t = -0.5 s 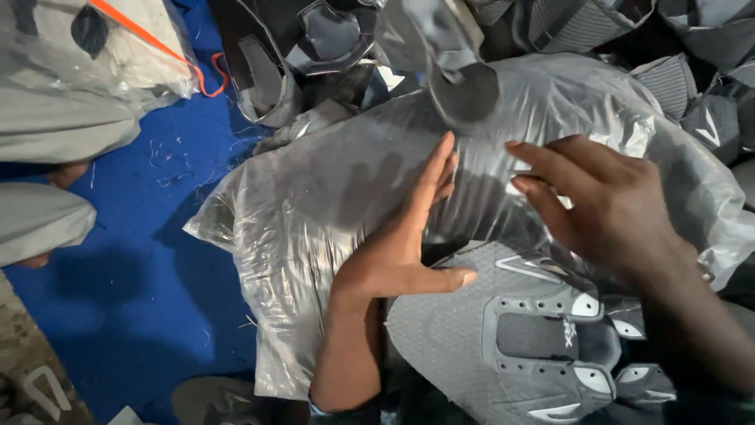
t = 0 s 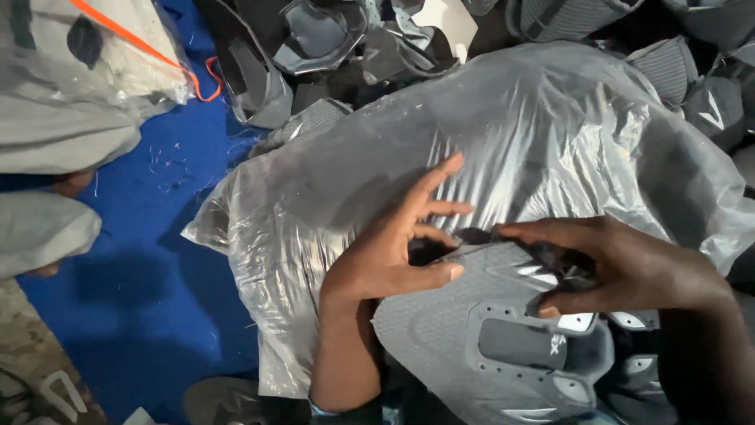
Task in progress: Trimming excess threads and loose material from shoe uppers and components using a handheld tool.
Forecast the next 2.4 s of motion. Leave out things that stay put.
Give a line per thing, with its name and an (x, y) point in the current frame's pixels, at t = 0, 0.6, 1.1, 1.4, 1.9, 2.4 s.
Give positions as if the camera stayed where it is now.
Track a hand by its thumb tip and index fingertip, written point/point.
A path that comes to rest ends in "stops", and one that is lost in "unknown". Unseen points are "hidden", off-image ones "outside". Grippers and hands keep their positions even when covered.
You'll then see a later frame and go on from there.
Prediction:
gray shoe upper with white accents: (495, 336) (476, 143) (459, 171) (462, 167) (464, 159) (463, 160)
small metal thread snips: hidden hidden (526, 219) (530, 198) (481, 205) (478, 200)
left hand: (457, 272)/(453, 158) (434, 218)/(427, 172) (431, 212)/(395, 178) (445, 211)/(437, 199) (449, 208)/(441, 194) (457, 212)/(453, 211)
right hand: (538, 315)/(496, 228) (575, 183)/(600, 118) (496, 222)/(509, 167) (522, 227)/(524, 174) (489, 228)/(483, 185) (489, 225)/(480, 186)

